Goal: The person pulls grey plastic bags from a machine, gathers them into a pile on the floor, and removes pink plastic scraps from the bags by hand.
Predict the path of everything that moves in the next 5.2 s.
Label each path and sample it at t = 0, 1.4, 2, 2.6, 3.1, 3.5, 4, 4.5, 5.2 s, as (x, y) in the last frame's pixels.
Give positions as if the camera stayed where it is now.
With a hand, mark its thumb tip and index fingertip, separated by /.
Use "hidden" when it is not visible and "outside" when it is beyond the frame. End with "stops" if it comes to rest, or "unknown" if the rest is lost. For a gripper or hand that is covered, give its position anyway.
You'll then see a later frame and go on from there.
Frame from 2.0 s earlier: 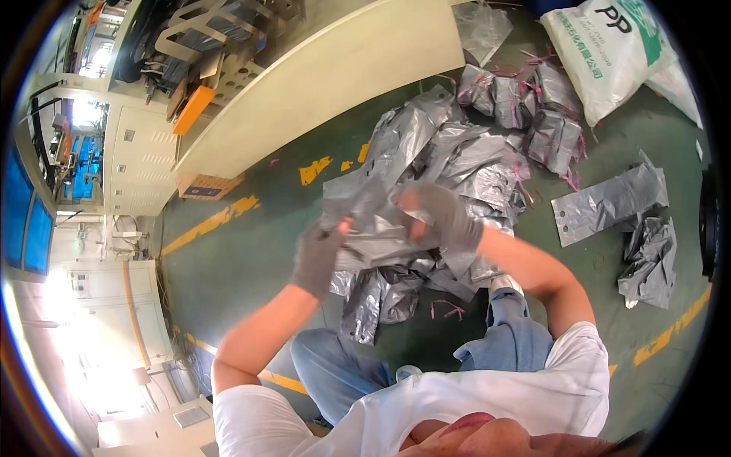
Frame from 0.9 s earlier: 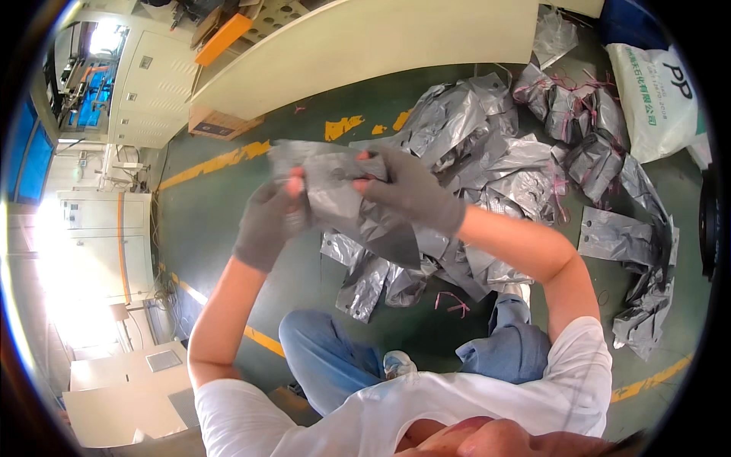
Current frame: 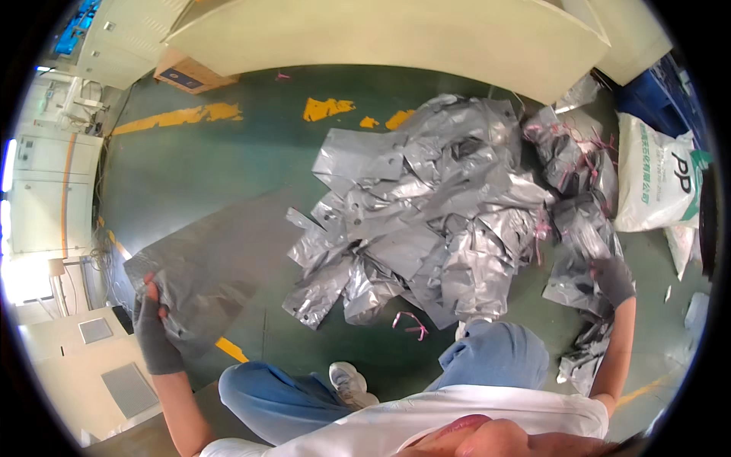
stack of grey plastic bags: (206, 272) (182, 300) (291, 267) (317, 239) (336, 229) (319, 257) (277, 263) (194, 282) (251, 278)
grey plastic bag: (360, 157) (348, 168) (361, 257) (318, 295) (320, 305) (307, 298) hidden hidden hidden
grey plastic bag: hidden hidden hidden hidden hidden hidden (438, 125) (546, 127) (585, 241)
left hand: (150, 286)/(154, 274) (137, 326)/(134, 305) (264, 239)/(265, 218) (295, 213)/(313, 209) (306, 209)/(319, 199) (281, 219)/(294, 207) (203, 282)/(210, 280) (155, 283)/(160, 278) (204, 283)/(211, 276)
right hand: (592, 264)/(594, 252) (389, 153)/(401, 148) (319, 218)/(314, 207) (324, 267)/(336, 207) (356, 237)/(355, 209) (393, 184)/(386, 159) (378, 155)/(362, 134) (584, 118)/(580, 108) (402, 191)/(392, 177)

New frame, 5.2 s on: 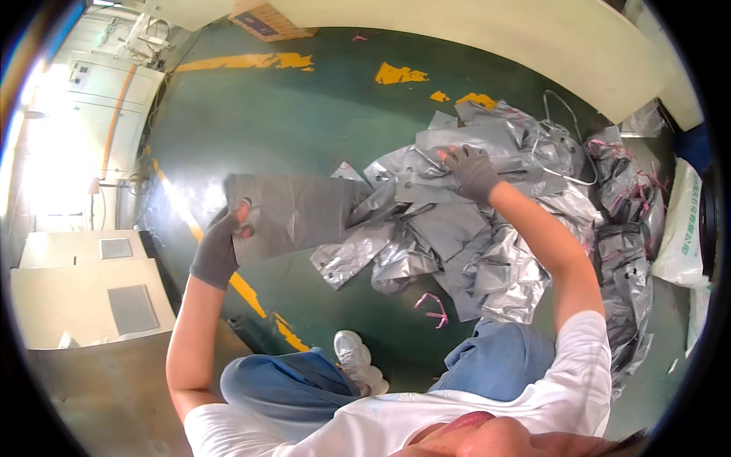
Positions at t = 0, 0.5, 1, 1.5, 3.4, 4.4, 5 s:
stack of grey plastic bags: (291, 214) (295, 204) (399, 210) (449, 191) (293, 157) (251, 221) (249, 248)
grey plastic bag: (474, 146) (542, 139) (536, 155) hidden hidden hidden hidden
grey plastic bag: hidden hidden hidden hidden (503, 168) (458, 165) (510, 143)
left hand: (241, 206)/(250, 202) (254, 172)/(270, 174) (385, 198)/(395, 203) (406, 187)/(405, 184) (109, 151)/(128, 131) (109, 213)/(123, 215) (181, 232)/(193, 242)
right hand: (465, 169)/(458, 153) (567, 154)/(568, 147) (467, 200)/(463, 188) (529, 184)/(549, 174) (463, 169)/(435, 145) (425, 189)/(429, 166) (557, 159)/(548, 142)

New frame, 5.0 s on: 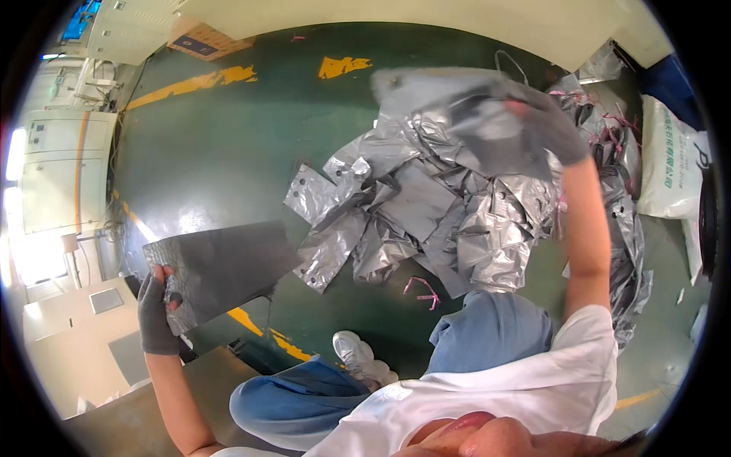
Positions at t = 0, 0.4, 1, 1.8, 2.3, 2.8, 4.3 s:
stack of grey plastic bags: (223, 268) (260, 247) (205, 284) (251, 261) (260, 242) (259, 238) (302, 191)
grey plastic bag: (468, 109) (612, 271) hidden hidden hidden hidden hidden
bunch of grey plastic bags: hidden (454, 110) (463, 84) (444, 108) (444, 108) (444, 108) hidden
grey plastic bag: hidden hidden hidden (509, 126) (607, 200) (618, 264) (618, 264)
grey plastic bag: hidden hidden hidden hidden (494, 117) (494, 117) (655, 291)
left hand: (154, 268)/(168, 275) (174, 254)/(186, 259) (148, 292)/(159, 292) (175, 264)/(190, 265) (194, 235)/(207, 239) (187, 233)/(200, 236) (231, 222)/(233, 187)
right hand: (521, 117)/(508, 100) (619, 241)/(628, 224) (512, 67)/(502, 71) (535, 86)/(533, 84) (647, 207)/(647, 199) (529, 144)/(549, 129) (654, 327)/(662, 326)

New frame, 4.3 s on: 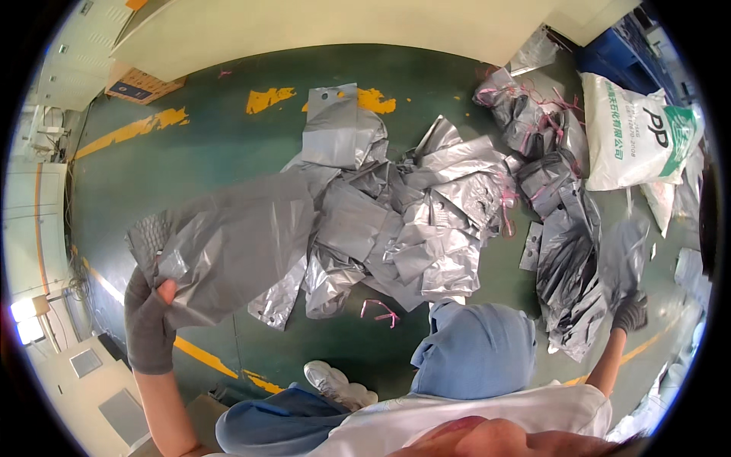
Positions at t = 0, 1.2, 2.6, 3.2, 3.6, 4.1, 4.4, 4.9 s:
stack of grey plastic bags: (228, 246) (225, 296) (210, 287) (243, 284) (295, 235) (238, 275) (225, 252) (214, 255)
grey plastic bag: (624, 257) (613, 287) hidden hidden hidden hidden hidden hidden
grey plastic bag: (451, 160) (495, 116) (438, 164) (514, 96) (380, 215) (256, 254) (221, 231) (209, 224)
left hand: (171, 286)/(168, 251) (169, 296)/(175, 281) (130, 295)/(144, 289) (161, 268)/(184, 261) (268, 242)/(274, 235) (101, 277)/(122, 244) (79, 274)/(97, 220) (51, 301)/(52, 250)
right hand: (631, 291)/(639, 288) (539, 121)/(535, 111) (485, 175)/(485, 152) (472, 130)/(475, 105) (322, 284)/(299, 266) (394, 175)/(393, 164) (390, 160)/(362, 162) (367, 165)/(363, 159)

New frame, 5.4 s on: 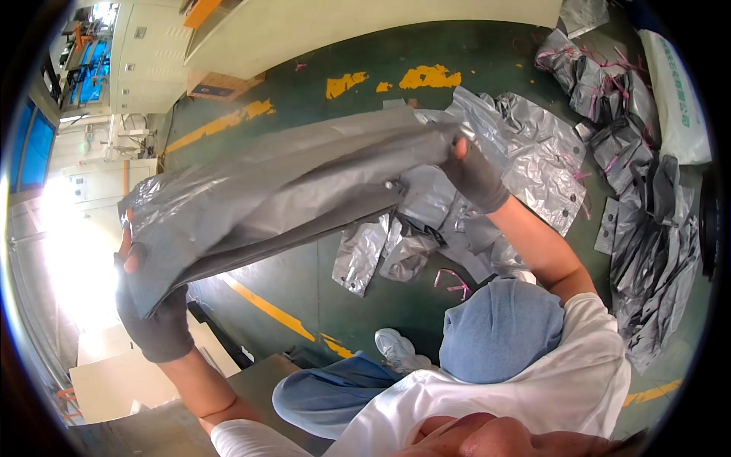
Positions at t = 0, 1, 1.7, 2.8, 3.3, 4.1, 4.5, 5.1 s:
stack of grey plastic bags: (286, 194) (225, 238) (341, 262) (264, 248) (246, 254) (270, 249) (251, 257) (278, 258)
grey plastic bag with pink scrap: (546, 166) (546, 166) (444, 201) hidden hidden hidden hidden hidden
crumpled grey plastic bag: hidden hidden (497, 116) (497, 116) (678, 211) hidden hidden hidden
grey plastic bag: hidden hidden hidden (533, 170) (533, 170) (577, 125) (559, 74) (351, 203)
left hand: (160, 253)/(134, 219) (134, 280)/(144, 272) (304, 260)/(329, 253) (196, 286)/(198, 268) (185, 264)/(192, 250) (207, 264)/(214, 248) (201, 265)/(207, 250) (245, 241)/(260, 224)
right hand: (453, 138)/(433, 133) (507, 129)/(514, 114) (486, 167)/(469, 179) (539, 119)/(545, 99) (680, 194)/(689, 175) (608, 70)/(598, 63) outside (426, 81)/(426, 71)

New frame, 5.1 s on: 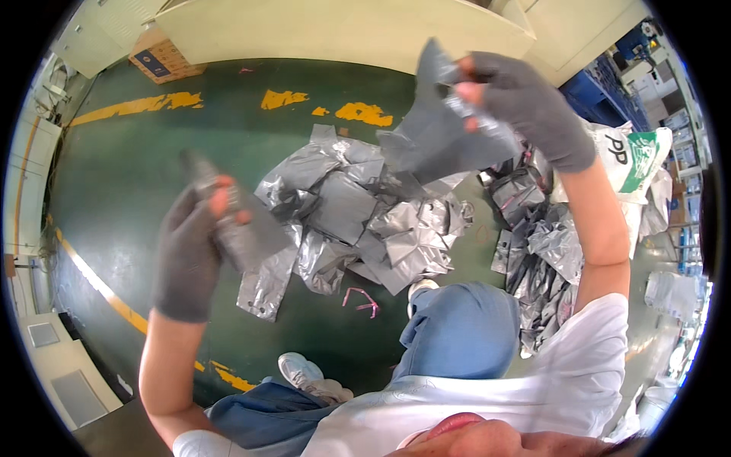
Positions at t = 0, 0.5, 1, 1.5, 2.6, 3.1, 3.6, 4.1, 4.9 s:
stack of grey plastic bags: (242, 223) (319, 198) (222, 229) (196, 271) (171, 263) (292, 194) (308, 169) (254, 164) (277, 163)
grey plastic bag: (440, 131) (355, 191) (212, 238) (192, 278) (164, 268) (286, 197) hidden hidden hidden
grey plastic bag: hidden (464, 146) (464, 146) (476, 171) (569, 230) stops
grey plastic bag: hidden hidden (406, 222) (406, 222) (505, 167) (512, 111) (326, 169) (243, 155) (269, 147)
left hand: (211, 190)/(227, 180) (297, 162)/(303, 159) (117, 218)/(124, 209) (115, 282)/(118, 268) (90, 272)/(94, 253) (250, 146)/(274, 155) (290, 162)/(284, 167) (240, 116)/(234, 120) (141, 151)/(145, 158)
right hand: (468, 90)/(452, 87) (371, 177)/(338, 137) (468, 200)/(466, 179) (524, 186)/(526, 171) (553, 143)/(549, 138) (511, 114)/(514, 92) (325, 222)/(308, 202) (341, 145)/(326, 156) (401, 122)/(378, 118)

